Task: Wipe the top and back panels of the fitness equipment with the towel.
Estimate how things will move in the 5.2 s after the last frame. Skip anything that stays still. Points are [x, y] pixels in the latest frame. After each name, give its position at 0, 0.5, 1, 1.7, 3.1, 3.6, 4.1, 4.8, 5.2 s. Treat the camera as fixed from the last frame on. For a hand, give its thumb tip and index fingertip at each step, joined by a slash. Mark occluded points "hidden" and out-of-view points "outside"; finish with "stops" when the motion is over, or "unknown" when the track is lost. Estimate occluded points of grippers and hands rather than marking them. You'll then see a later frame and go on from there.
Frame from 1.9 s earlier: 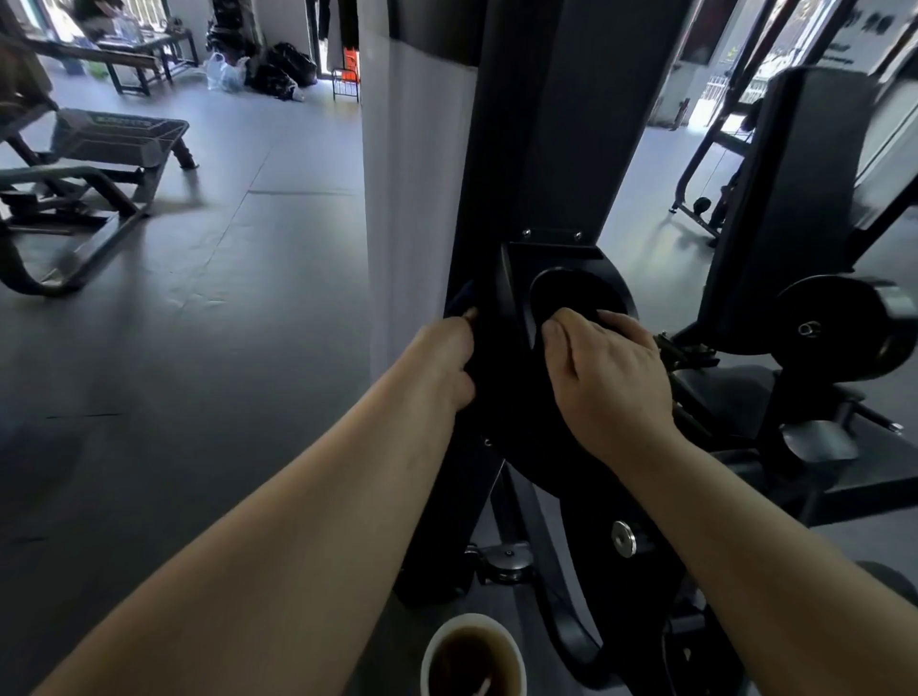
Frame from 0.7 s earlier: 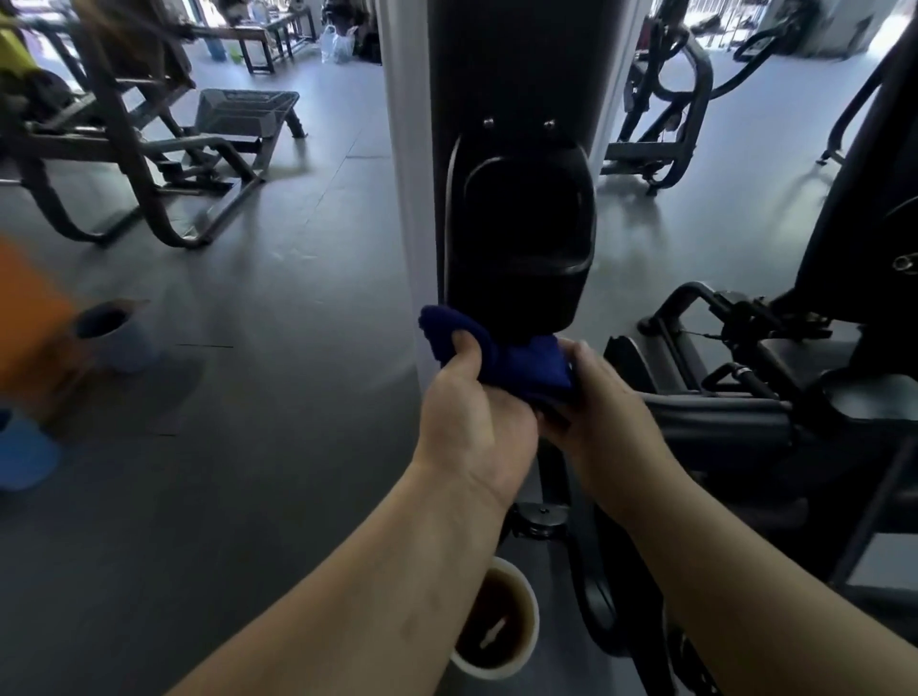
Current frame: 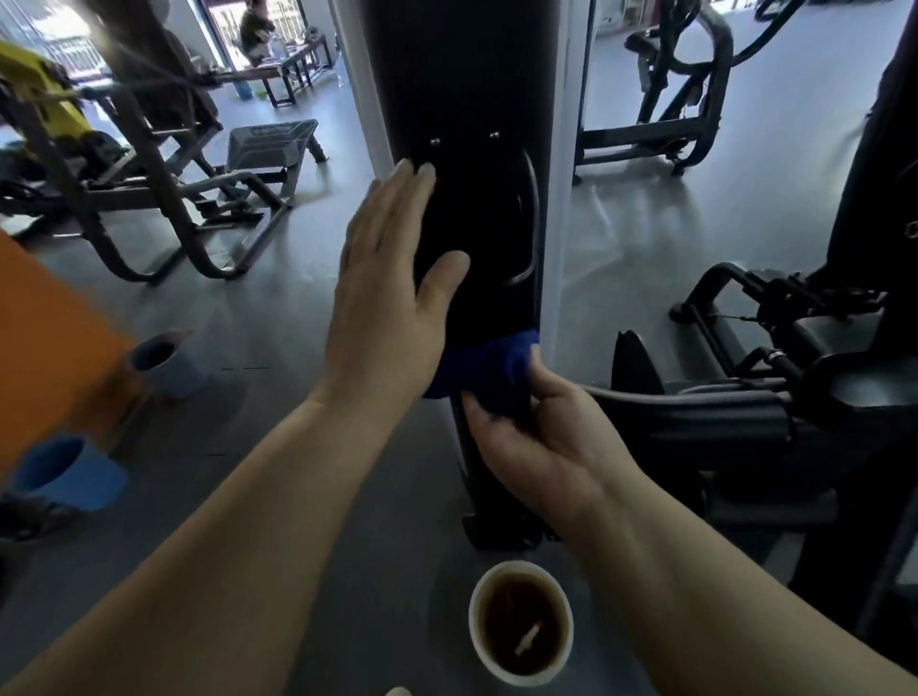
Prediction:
blue towel: [488, 370] [517, 339] [543, 312] [523, 335] [451, 282] [440, 273] [453, 370] [482, 393] [492, 399]
left hand: [453, 249]/[431, 177] [475, 267]/[484, 261] [478, 268]/[491, 250] [475, 274]/[486, 260] [421, 318]/[422, 313] [405, 294]/[420, 276] [410, 303]/[432, 300] [430, 302]/[447, 315] [445, 335]/[447, 313]

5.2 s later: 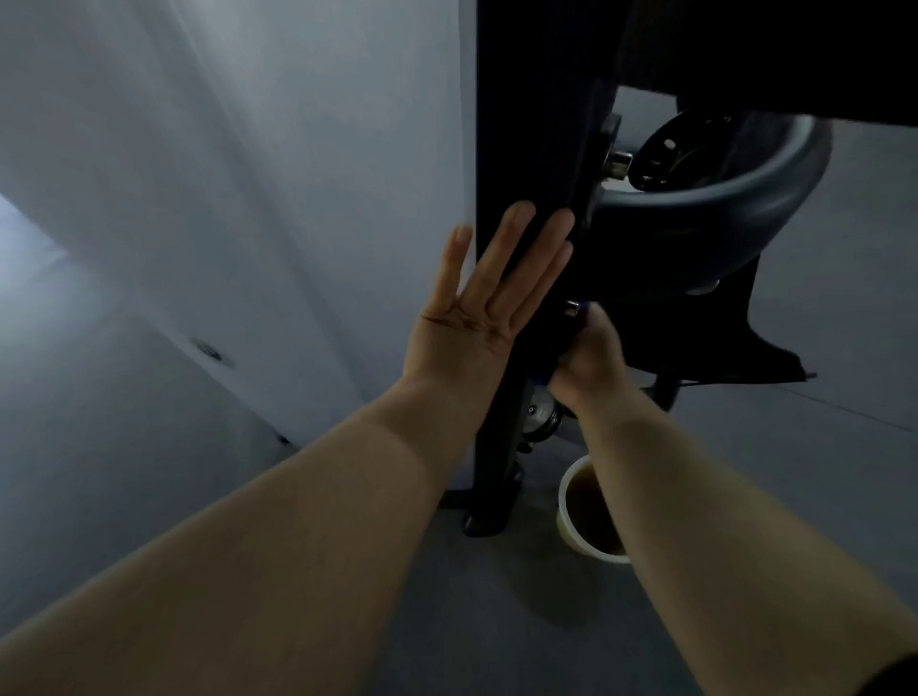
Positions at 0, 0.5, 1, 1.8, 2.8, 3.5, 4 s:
blue towel: [562, 342] [559, 333] [560, 332] [510, 430] [506, 473] [517, 452] [522, 430]
left hand: [485, 323]/[569, 243] [498, 401]/[564, 360] [506, 405]/[529, 365] [480, 438]/[478, 403] [456, 457]/[492, 437] [462, 457]/[496, 440] [476, 462]/[513, 442]
right hand: [565, 301]/[527, 299] [556, 314]/[516, 323] [544, 350]/[525, 332] [489, 444]/[501, 425] [483, 484]/[500, 468] [512, 457]/[526, 430] [515, 440]/[522, 416]

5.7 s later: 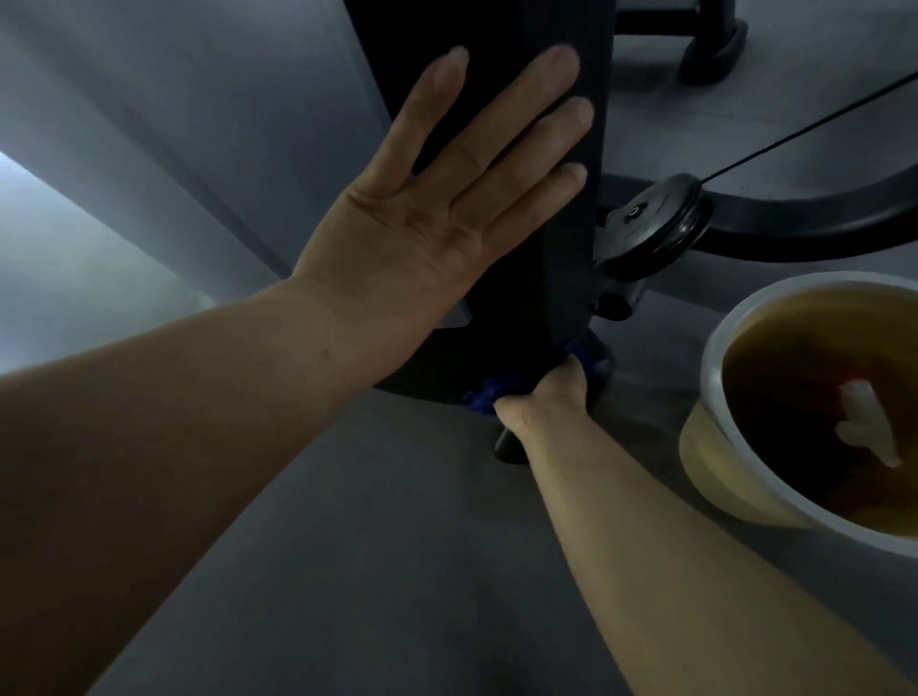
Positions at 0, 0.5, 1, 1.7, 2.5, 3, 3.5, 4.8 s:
blue towel: hidden hidden [501, 329] [437, 370] [382, 385] [361, 382] [343, 379] [448, 389]

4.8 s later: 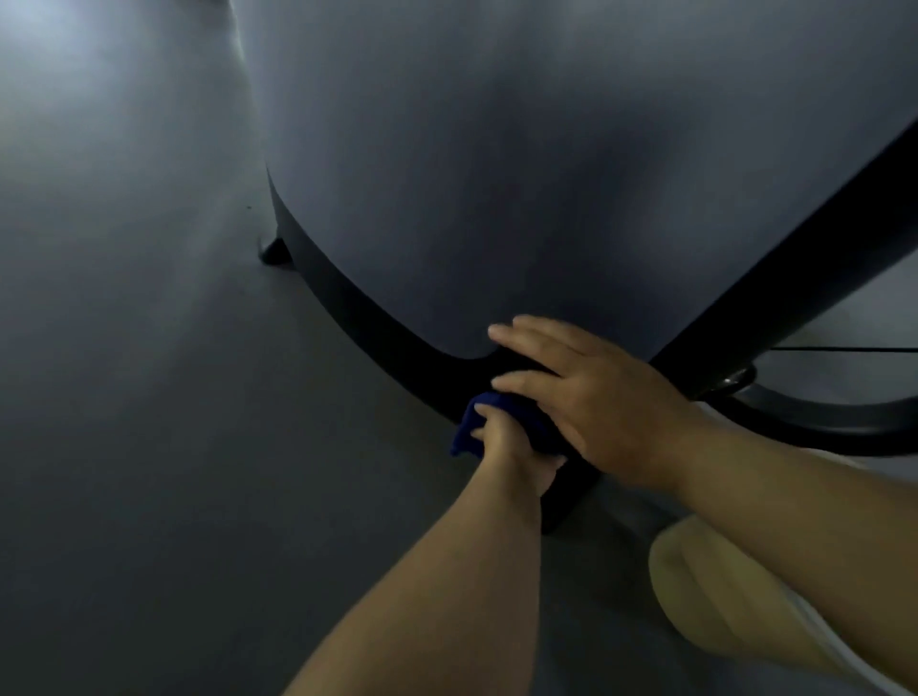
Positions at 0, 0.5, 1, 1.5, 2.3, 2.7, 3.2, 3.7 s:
blue towel: [495, 422] [667, 465] [625, 540] [623, 555] [675, 526] [651, 618] [688, 579] [874, 471]
left hand: [476, 401]/[523, 409] [621, 428]/[685, 435] [669, 535]/[627, 492] [502, 477]/[510, 470] [546, 443]/[540, 477] [669, 554]/[658, 545] [698, 535]/[736, 536] [805, 510]/[829, 483]
right hand: [543, 403]/[500, 368] [760, 513]/[759, 478] [623, 639]/[634, 546] [753, 533]/[743, 518] [837, 507]/[818, 508] [670, 548]/[656, 535] [713, 588]/[702, 541] outside

